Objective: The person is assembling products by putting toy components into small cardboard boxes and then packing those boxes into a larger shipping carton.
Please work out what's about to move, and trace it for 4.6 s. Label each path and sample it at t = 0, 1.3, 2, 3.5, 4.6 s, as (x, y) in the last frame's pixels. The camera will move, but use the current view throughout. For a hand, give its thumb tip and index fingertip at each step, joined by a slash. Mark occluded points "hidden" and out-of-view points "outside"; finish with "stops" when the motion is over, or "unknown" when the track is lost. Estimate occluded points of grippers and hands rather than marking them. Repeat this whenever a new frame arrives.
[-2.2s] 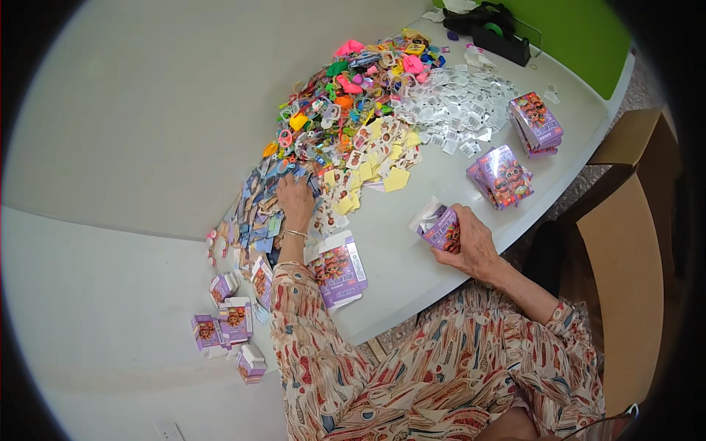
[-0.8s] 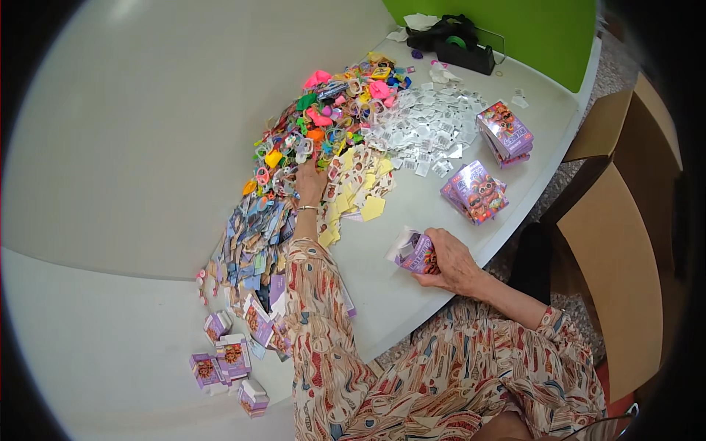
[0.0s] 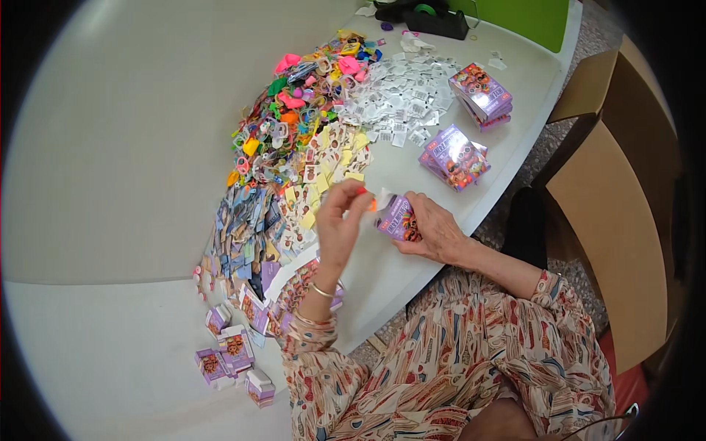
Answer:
small purple toy box: (398, 218) (416, 226) (419, 235) (438, 194) (430, 219)
stack of three purple toy boxes: (455, 158) (455, 158) (455, 158) (438, 165) (433, 191)
left hand: (362, 194)/(360, 186) (401, 228)/(401, 211) (404, 243)/(405, 219) (431, 207)/(405, 162) (427, 230)/(402, 170)
right hand: (398, 242)/(405, 196) (413, 248)/(417, 194) (413, 256)/(416, 202) (451, 211)/(460, 153) (437, 212)/(431, 165)

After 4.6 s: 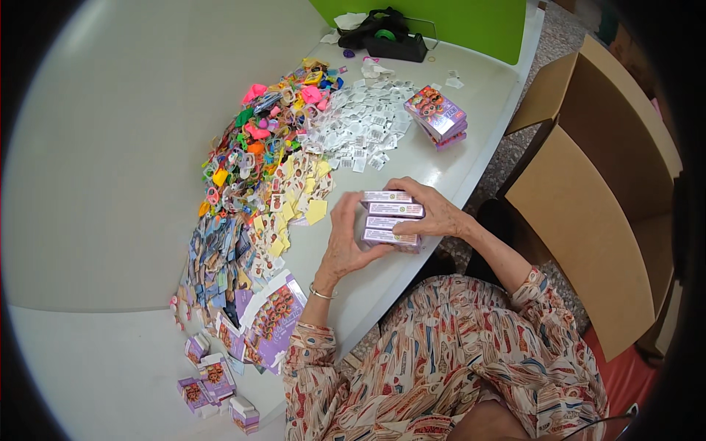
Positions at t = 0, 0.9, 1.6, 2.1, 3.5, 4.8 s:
small purple toy box: (390, 238) (393, 239) (399, 236) (404, 236) (411, 236) (401, 244)
stack of three purple toy boxes: (392, 211) (394, 212) (400, 210) (405, 206) (409, 209) (403, 213)
stack of four purple toy boxes: (436, 116) (436, 116) (412, 155) (406, 162) (392, 162) (395, 165)
left hand: (389, 249)/(361, 193) (388, 246)/(379, 190) (391, 244)/(387, 187) (409, 245)/(396, 178) (416, 245)/(417, 197) (392, 258)/(346, 202)
right hand: (396, 230)/(389, 186) (443, 166)/(449, 138) (410, 176)/(421, 122) (423, 148)/(423, 129) (414, 145)/(411, 135) (412, 126)/(409, 118)

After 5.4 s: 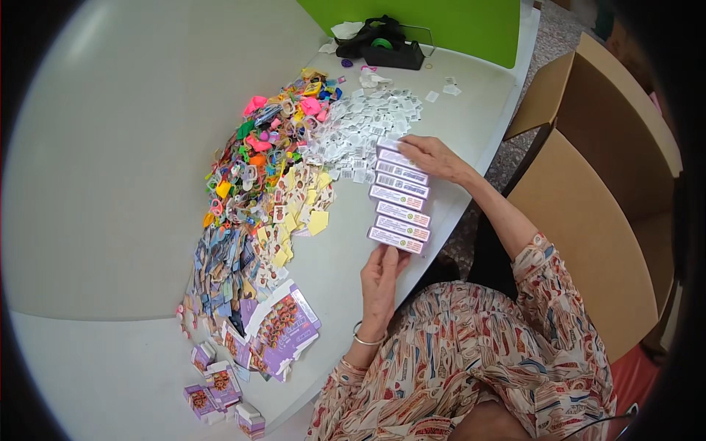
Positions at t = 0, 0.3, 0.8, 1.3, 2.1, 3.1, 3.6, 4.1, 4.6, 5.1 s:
small purple toy box: (396, 240) (361, 229) (363, 232) (572, 191) (583, 155) (531, 210) (539, 205) (546, 209) (533, 208) (529, 209)
stack of three purple toy boxes: (402, 214) (388, 204) (385, 208) (584, 157) (591, 157) (540, 206) (545, 197) (551, 198) (534, 197) (531, 198)
stack of four purple toy boxes: (402, 171) (422, 167) (412, 179) (593, 127) (602, 160) (552, 199) (552, 186) (557, 185) (538, 183) (537, 183)
left hand: (392, 247)/(398, 238) (374, 245)/(361, 228) (394, 251)/(372, 230) (504, 251)/(492, 178) (593, 156)/(586, 162) (538, 216)/(525, 214) (549, 208)/(531, 212) (558, 212)/(544, 220) (542, 203)/(525, 211) (540, 201)/(516, 207)
right hand: (400, 148)/(397, 149) (456, 147)/(434, 146) (426, 200)/(425, 166) (632, 191)/(631, 141) (604, 154)/(597, 160) (551, 193)/(551, 193) (550, 180)/(546, 183) (552, 179)/(546, 185) (530, 181)/(529, 175) (537, 178)/(539, 182)

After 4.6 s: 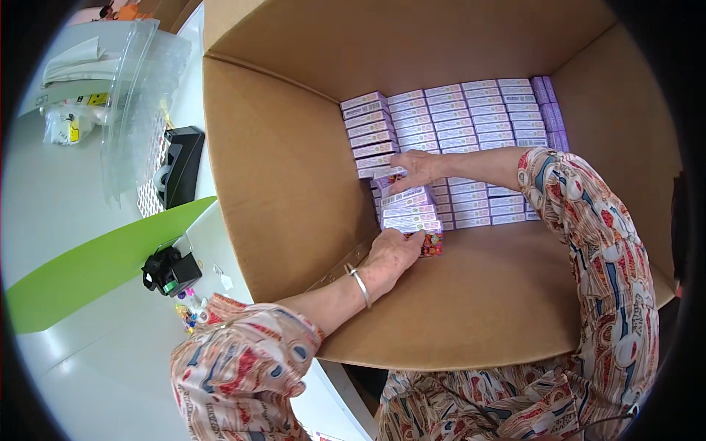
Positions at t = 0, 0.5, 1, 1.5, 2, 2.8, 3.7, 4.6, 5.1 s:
small purple toy box: (419, 230) (418, 229) (421, 232) (425, 230) (429, 236) (426, 241) (423, 243) (424, 239) (400, 242)
stack of three purple toy boxes: (410, 214) (411, 212) (409, 216) (421, 210) (425, 214) (424, 218) (419, 219) (408, 222) (398, 222)
stack of four purple toy boxes: (400, 190) (402, 184) (403, 183) (403, 183) (404, 183) (401, 186) (400, 187) (386, 200) (382, 191)
left hand: (420, 230)/(411, 249) (417, 222)/(403, 245) (423, 236)/(399, 243) (405, 241)/(405, 216) (407, 235)/(408, 208) (415, 247)/(419, 216) (390, 238)/(390, 235) (397, 255)/(396, 250) (382, 206)/(381, 205)
right hand: (392, 195)/(391, 172) (398, 173)/(410, 158) (408, 216)/(429, 226) (414, 216)/(423, 226) (424, 153)/(436, 159) (405, 155)/(410, 158) (410, 161)/(423, 179) (414, 208)/(425, 216) (410, 190)/(403, 210)

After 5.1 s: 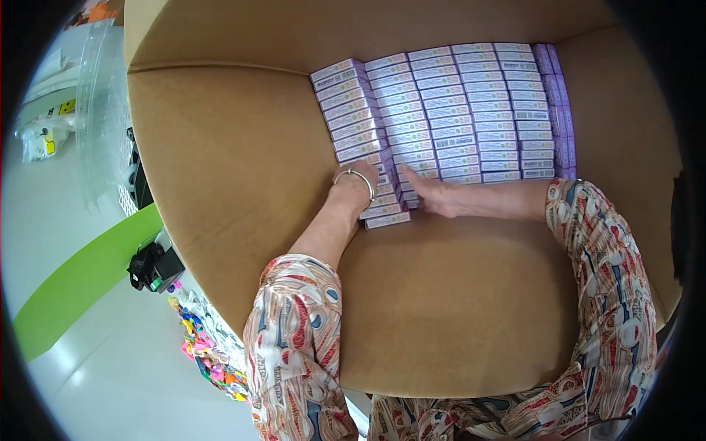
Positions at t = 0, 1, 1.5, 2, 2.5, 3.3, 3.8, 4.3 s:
small purple toy box: (387, 219) (387, 219) (379, 220) (374, 212) stops
left hand: (364, 183)/(364, 181) (354, 170)/(352, 165) (364, 166)/(358, 160) (336, 119)/(332, 115) (263, 310)/(247, 266) (342, 354)/(300, 315) (347, 357)/(304, 317) (346, 354)/(303, 319)
right hand: (394, 165)/(389, 185) (416, 225)/(425, 209) (394, 221)/(414, 215) (383, 214)/(390, 181) (381, 210)/(361, 182) (411, 212)/(389, 206) (396, 201)/(376, 186) (392, 184)/(377, 167)

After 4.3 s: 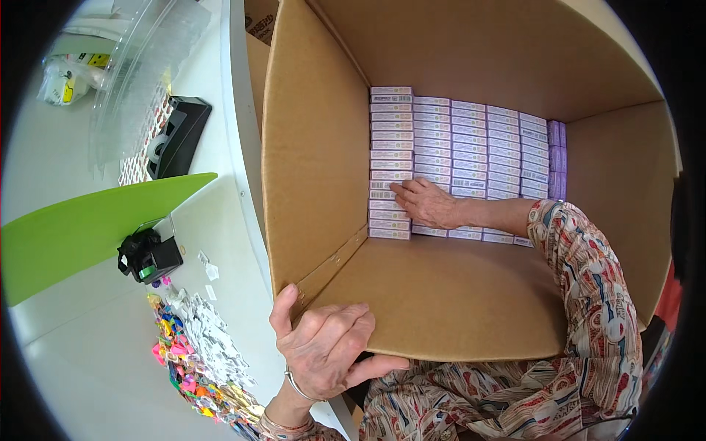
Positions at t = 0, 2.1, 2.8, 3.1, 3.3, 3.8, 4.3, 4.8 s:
flat purple box blank: hidden hidden hidden hidden hidden hidden outside (307, 432)
left hand: (405, 357)/(367, 326) (401, 352)/(364, 326) (403, 351)/(371, 336) (394, 365)/(365, 359) (395, 362)/(367, 359) (384, 371)/(345, 377) (327, 430)/(306, 429) (317, 422)/(305, 430)
right hand: (409, 215)/(398, 197) (391, 139)/(393, 106) (401, 176)/(388, 137) (380, 214)/(365, 153) (387, 378)/(371, 324) unknown

